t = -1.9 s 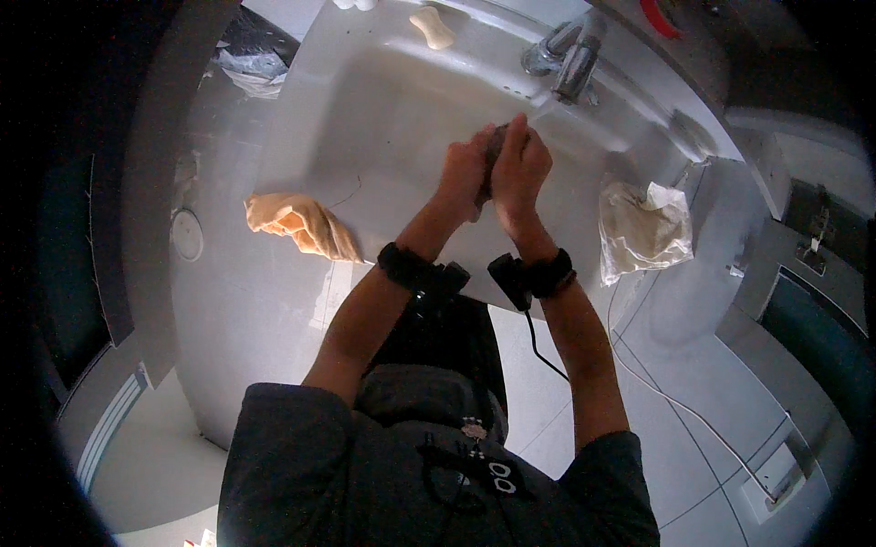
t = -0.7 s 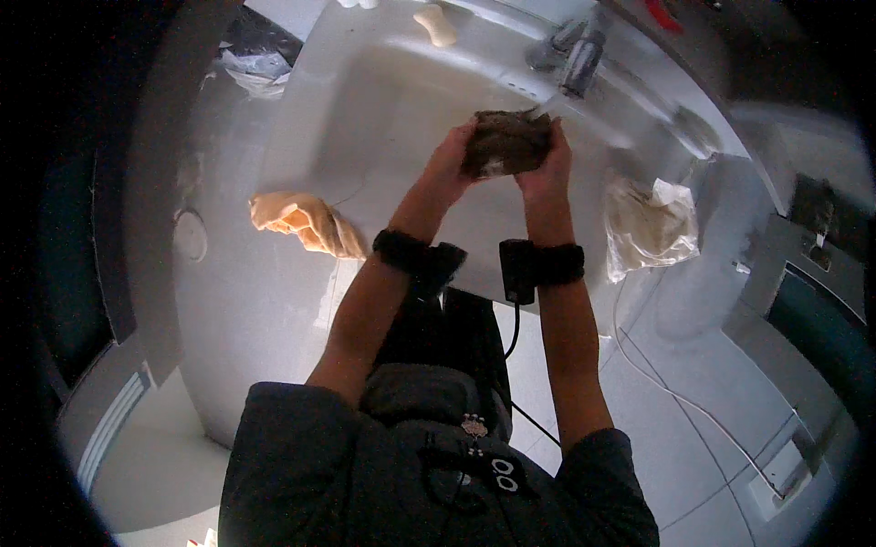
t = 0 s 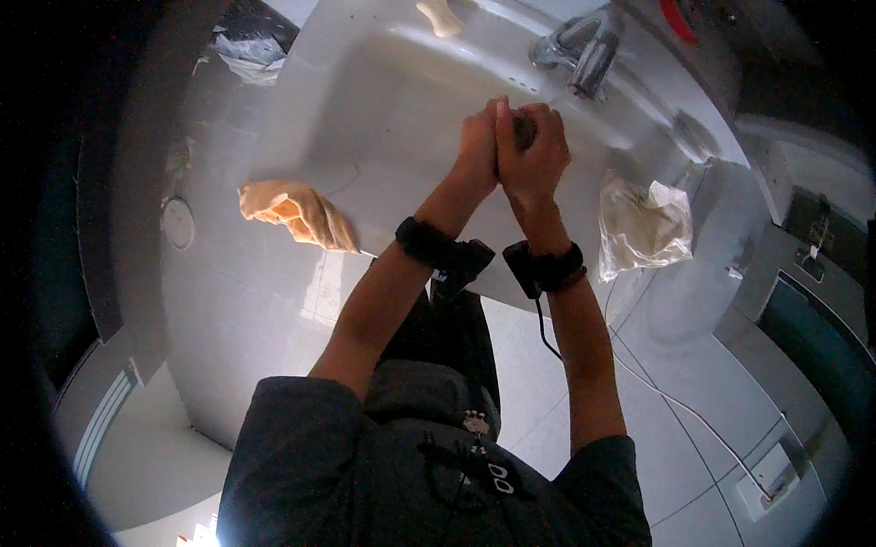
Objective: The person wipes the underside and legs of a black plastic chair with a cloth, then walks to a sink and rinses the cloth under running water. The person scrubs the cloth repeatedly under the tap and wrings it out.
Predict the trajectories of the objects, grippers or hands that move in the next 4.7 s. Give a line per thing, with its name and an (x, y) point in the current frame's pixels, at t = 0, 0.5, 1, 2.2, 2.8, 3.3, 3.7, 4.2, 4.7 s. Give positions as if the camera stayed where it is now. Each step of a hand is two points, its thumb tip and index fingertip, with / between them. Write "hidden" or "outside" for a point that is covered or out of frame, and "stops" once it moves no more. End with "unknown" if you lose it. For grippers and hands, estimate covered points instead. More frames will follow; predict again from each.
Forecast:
dark brown cloth: (521, 131) (515, 130) (508, 131) (494, 120) (527, 119) (525, 123) (510, 116) (528, 125) (517, 141)
left hand: (496, 95)/(514, 115) (497, 96)/(496, 112) (480, 101)/(501, 109) (492, 102)/(502, 112) (520, 128)/(503, 71) (502, 115)/(505, 91) (467, 85)/(493, 86) (493, 89)/(524, 105) (502, 98)/(495, 119)
right hand: (499, 110)/(519, 115) (550, 89)/(528, 99) (517, 85)/(522, 92) (485, 101)/(499, 103) (564, 110)/(550, 100) (568, 110)/(557, 96) (546, 113)/(547, 108) (499, 110)/(534, 108) (525, 91)/(518, 107)

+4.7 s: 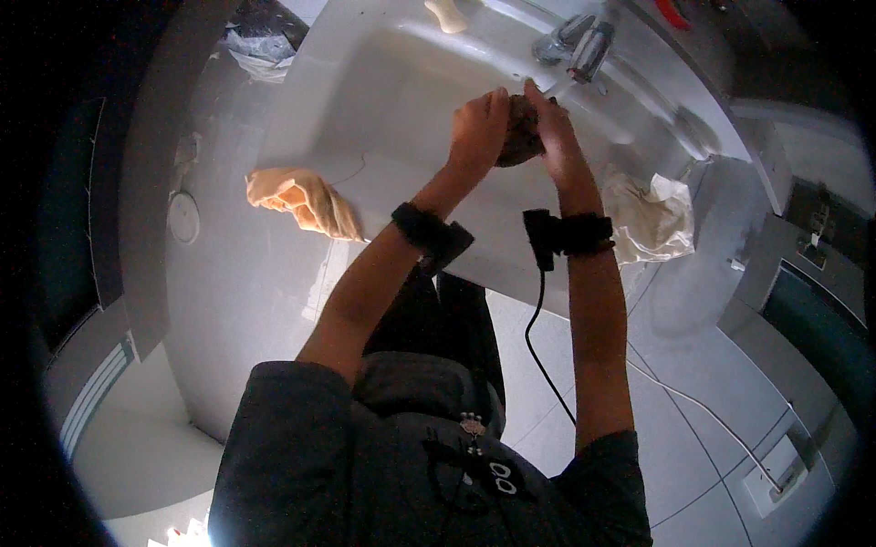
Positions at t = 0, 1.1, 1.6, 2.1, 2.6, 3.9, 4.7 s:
dark brown cloth: (520, 131) (511, 91) (515, 96) (523, 109) stops
left hand: (505, 90)/(499, 111) (481, 131)/(463, 93) (468, 113)/(469, 116) (478, 98)/(504, 98) (507, 99)/(534, 106) (470, 104)/(485, 116) (500, 90)/(527, 95)
right hand: (528, 83)/(520, 100) (527, 101)/(538, 71) (561, 101)/(562, 78) (565, 113)/(551, 106) (490, 108)/(520, 101) (560, 111)/(542, 79) (496, 103)/(518, 95)

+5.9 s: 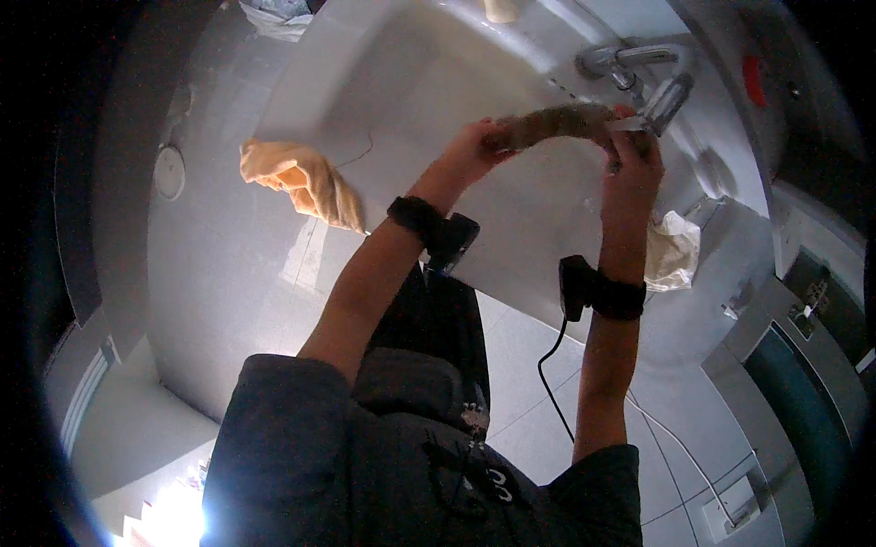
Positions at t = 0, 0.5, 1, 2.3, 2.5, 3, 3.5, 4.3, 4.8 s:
dark brown cloth: (558, 123) (562, 141) (576, 134) (557, 126) (560, 133) (550, 132) (556, 117) (577, 133) (595, 153)
left hand: (510, 136)/(518, 118) (518, 131)/(530, 128) (543, 98)/(568, 104) (497, 126)/(490, 126) (507, 111)/(517, 114) (519, 89)/(539, 92) (501, 114)/(474, 86) (553, 100)/(578, 107) (595, 137)/(599, 135)
right hand: (608, 132)/(615, 112) (606, 167)/(607, 134) (601, 150)/(630, 123) (595, 128)/(600, 105) (570, 146)/(569, 111) (581, 165)/(574, 123) (580, 129)/(588, 99) (603, 130)/(609, 122) (569, 129)/(589, 132)

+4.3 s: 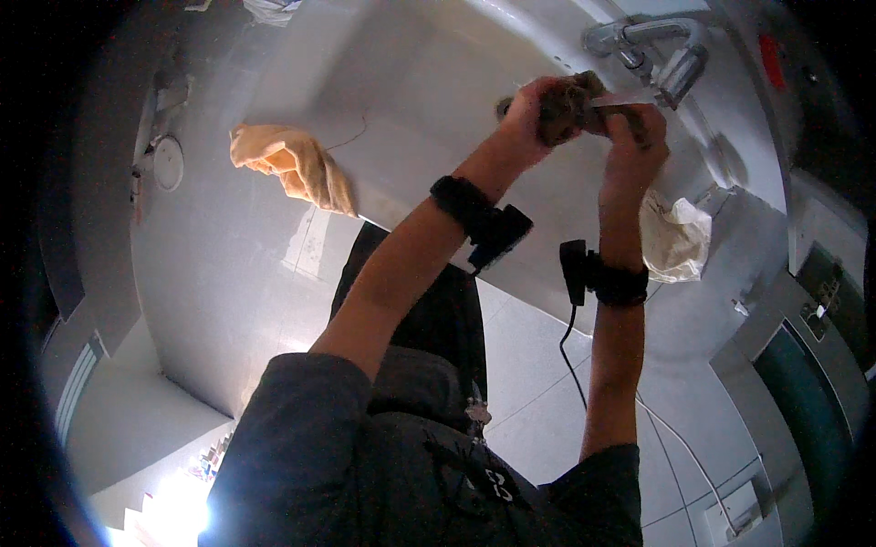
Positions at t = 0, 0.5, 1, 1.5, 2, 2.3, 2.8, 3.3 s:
dark brown cloth: (578, 109) (598, 129) (586, 139) (571, 120) (587, 108) (593, 106) (585, 119) (590, 116)
left hand: (551, 75)/(578, 83) (598, 112)/(602, 111) (569, 101)/(564, 110) (516, 83)/(512, 86) (512, 66)/(532, 71) (509, 59)/(536, 68) (571, 70)/(604, 94) (587, 99)/(589, 103)
right hand: (606, 105)/(612, 97) (569, 102)/(591, 106) (597, 100)/(593, 109) (596, 97)/(597, 99) (643, 97)/(622, 87) (655, 100)/(637, 91) (599, 92)/(630, 99) (573, 92)/(586, 101)

